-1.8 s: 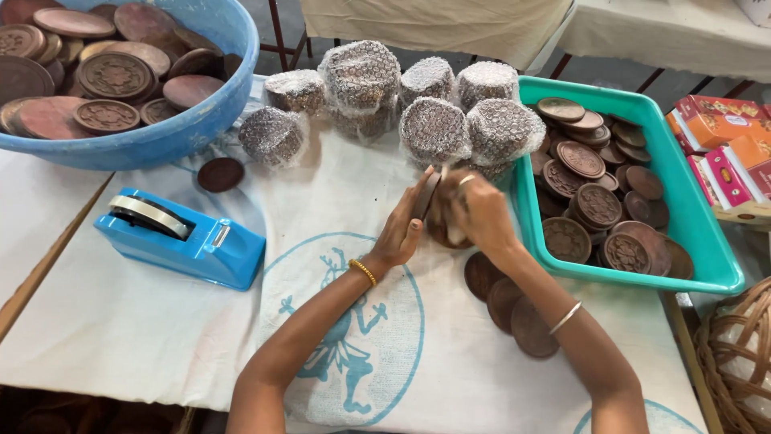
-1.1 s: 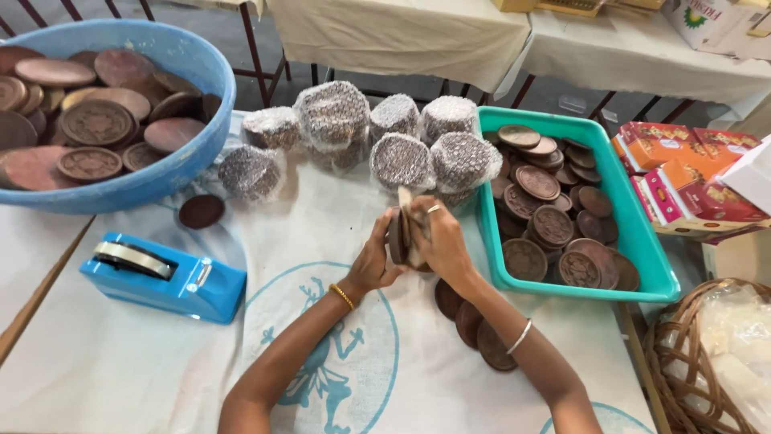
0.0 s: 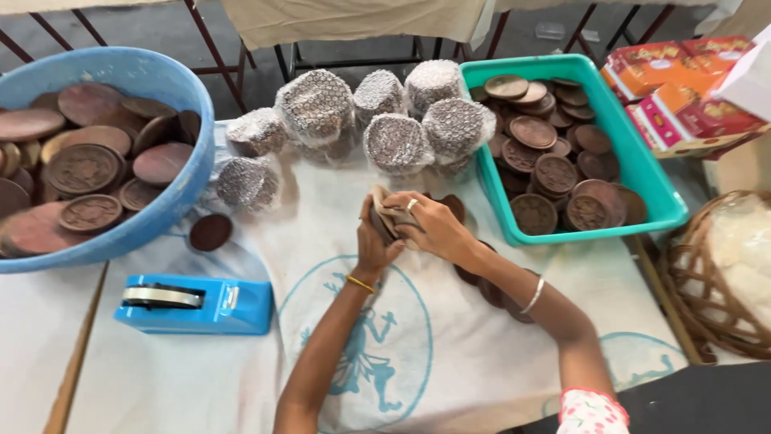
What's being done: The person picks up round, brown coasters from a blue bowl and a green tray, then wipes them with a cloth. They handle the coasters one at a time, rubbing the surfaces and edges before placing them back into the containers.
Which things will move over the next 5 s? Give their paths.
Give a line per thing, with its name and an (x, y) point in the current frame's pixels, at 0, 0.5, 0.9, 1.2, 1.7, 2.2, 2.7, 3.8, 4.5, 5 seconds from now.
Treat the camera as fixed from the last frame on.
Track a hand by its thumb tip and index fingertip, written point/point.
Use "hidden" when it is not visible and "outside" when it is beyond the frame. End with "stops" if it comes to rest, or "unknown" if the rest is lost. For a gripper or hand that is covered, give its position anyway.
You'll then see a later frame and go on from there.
beige wiping cloth: (388, 211) (408, 212) (424, 205) (422, 196) (417, 228) (427, 207) (431, 204) (425, 231) (435, 245) (430, 243)
round brown coaster: (382, 224) (390, 209) (404, 208) (407, 211) (409, 210) (412, 216) (410, 211) (415, 214) (421, 216) (422, 209)
left hand: (406, 240)/(374, 196) (378, 218)/(383, 176) (374, 205)/(402, 178) (379, 207)/(406, 188) (384, 210)/(412, 185) (390, 215)/(411, 193) (388, 210)/(409, 192) (398, 218)/(423, 196) (399, 221)/(425, 198) (401, 215)/(427, 202)
right hand: (399, 230)/(391, 203) (409, 221)/(411, 202) (428, 203)/(422, 187) (422, 200)/(423, 188) (415, 221)/(411, 209) (423, 207)/(422, 194) (426, 200)/(427, 187) (418, 225)/(418, 212) (427, 237)/(430, 222) (422, 237)/(422, 222)

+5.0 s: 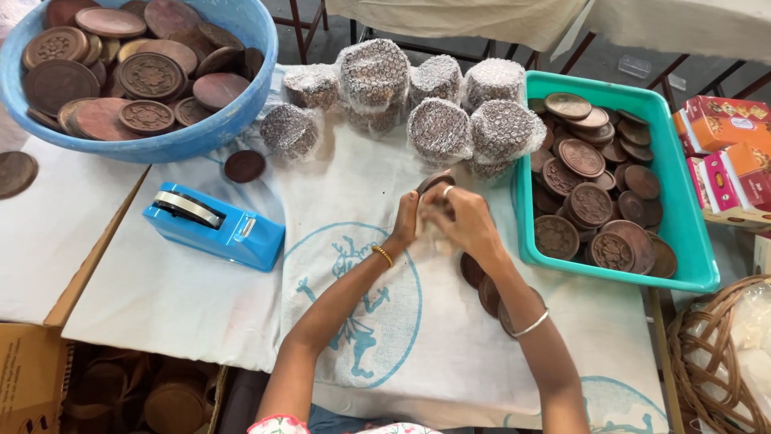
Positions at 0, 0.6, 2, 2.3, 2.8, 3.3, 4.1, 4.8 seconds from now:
beige wiping cloth: (431, 224) (475, 153) (447, 165) (450, 169) (467, 161) (478, 158) (461, 159) (463, 165)
round brown coaster: (434, 193) (445, 171) (441, 176) (442, 179) (447, 168) (459, 167) (451, 171) (443, 173)
left hand: (412, 192)/(442, 188) (451, 182)/(441, 170) (443, 180)/(436, 185) (440, 174)/(430, 184) (449, 167)/(434, 169) (462, 167)/(447, 161) (453, 169)/(447, 166) (438, 156)/(435, 147)
right hand: (424, 217)/(429, 202) (480, 161)/(490, 147) (461, 177)/(458, 154) (467, 170)/(463, 152) (480, 169)/(467, 161) (490, 166)/(480, 149) (473, 162)/(469, 146) (470, 165)/(466, 146)

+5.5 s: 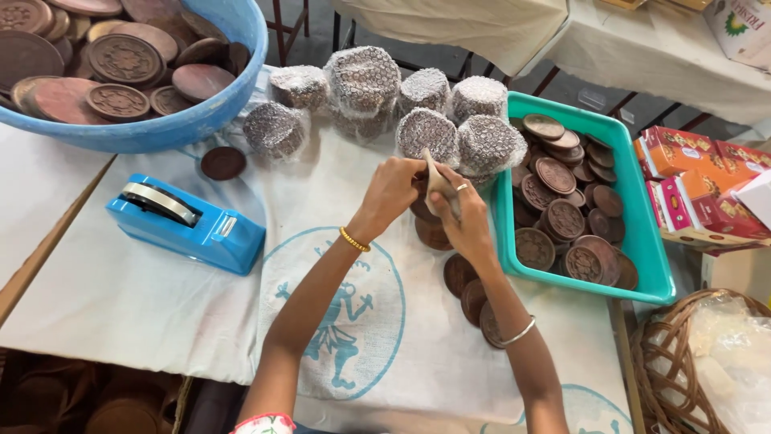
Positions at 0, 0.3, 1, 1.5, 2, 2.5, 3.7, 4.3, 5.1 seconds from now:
beige wiping cloth: (438, 184) (460, 169) (439, 171) (442, 183) (447, 177) (447, 174) (452, 187) (457, 199) (461, 172)
round brown coaster: (425, 195) (438, 171) (428, 177) (436, 175) (437, 181) (435, 184) (438, 187) (456, 163) (448, 196)
left hand: (416, 178)/(426, 171) (425, 161)/(426, 146) (428, 173)/(431, 165) (433, 177)/(432, 168) (431, 182)/(434, 172) (434, 181)/(437, 170) (433, 182)/(438, 164) (441, 162)/(436, 143) (443, 166)/(469, 165)
right hand: (441, 193)/(442, 165) (464, 181)/(463, 156) (440, 186)/(451, 155) (447, 180)/(447, 153) (448, 178)/(446, 158) (449, 182)/(446, 158) (456, 183)/(452, 162) (472, 187)/(465, 170) (465, 191)/(466, 153)

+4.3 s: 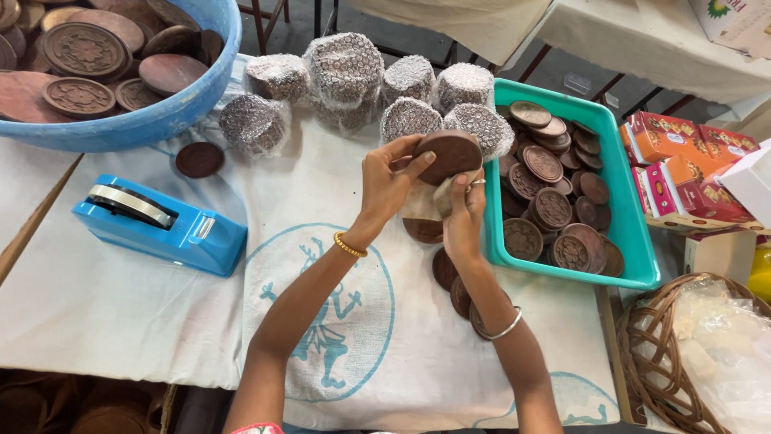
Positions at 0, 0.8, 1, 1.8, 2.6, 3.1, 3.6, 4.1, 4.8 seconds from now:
beige wiping cloth: (448, 193) (452, 166) (439, 166) (435, 178) (403, 171) (410, 173) (414, 183) (417, 189) (415, 182)
round brown coaster: (447, 157) (439, 190) (426, 194) (423, 196) (380, 196) (378, 191) (374, 195) stops
left hand: (432, 156)/(426, 136) (433, 159)/(460, 158) (418, 153)/(444, 150) (420, 161)/(439, 148) (359, 171)/(398, 172) (352, 168)/(391, 168) (349, 172)/(394, 167) (359, 173)/(393, 169) (342, 174)/(393, 167)
right hand: (463, 180)/(456, 163) (457, 185)/(457, 146) (439, 196)/(443, 157) (435, 179)/(451, 142) (397, 190)/(396, 160) (400, 195)/(389, 167) (380, 204)/(381, 168) (396, 212)/(386, 174) (395, 200)/(388, 184)

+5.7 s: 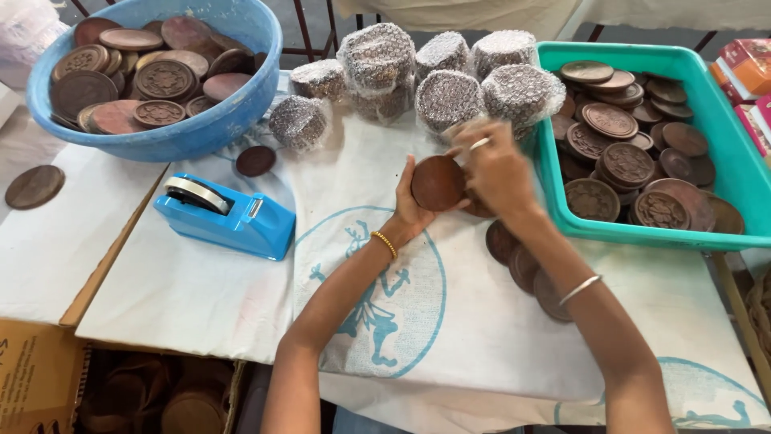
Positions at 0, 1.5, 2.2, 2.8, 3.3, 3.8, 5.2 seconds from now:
beige wiping cloth: (467, 139) (600, 74) (575, 91) (407, 180) (442, 160) (457, 154) (429, 179)
round brown coaster: (438, 183) (491, 183) stops
round brown coaster: (508, 241) (507, 239) (488, 225) (433, 163) (451, 176) (455, 176) (447, 166)
left hand: (408, 155)/(455, 151) (479, 263)/(519, 216) (467, 255)/(507, 199) (403, 159)/(441, 153) (426, 167)/(463, 163) (426, 160)/(463, 155) (411, 162)/(452, 154)
right hand: (469, 151)/(465, 135) (605, 85)/(615, 66) (584, 97)/(586, 75) (415, 196)/(406, 180) (454, 170)/(444, 156) (468, 165)/(458, 133) (434, 210)/(424, 166)

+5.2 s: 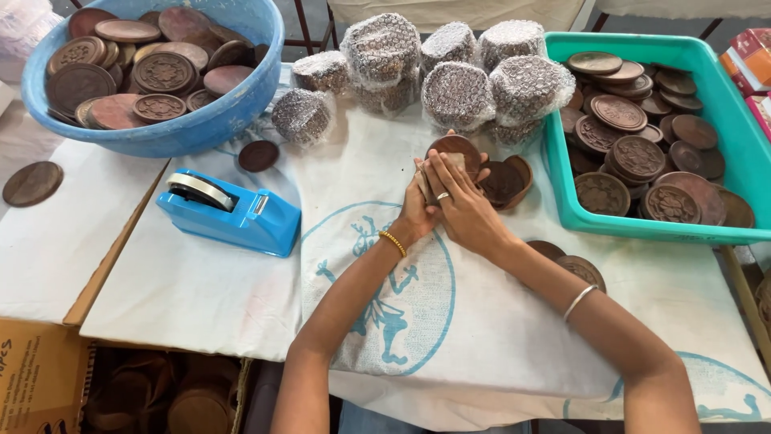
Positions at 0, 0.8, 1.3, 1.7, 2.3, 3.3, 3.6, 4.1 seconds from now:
beige wiping cloth: (436, 175) (456, 178) (479, 168) (432, 172) (464, 154) (470, 141) (465, 168) (460, 158)
round brown coaster: (454, 162) (462, 184) (473, 190) (457, 162) (463, 174) (468, 167) (461, 181) (463, 181)
left hand: (417, 157)/(458, 149) (437, 175)/(476, 167) (446, 170)/(479, 174) (425, 165)/(450, 160) (436, 164)/(457, 157) (454, 176)/(464, 169) stops
right hand: (441, 206)/(431, 161) (454, 180)/(451, 160) (481, 155)/(492, 161) (447, 187)/(439, 155) (470, 181)/(447, 145) (484, 156)/(479, 123) (478, 170)/(473, 145) (476, 168)/(458, 137)

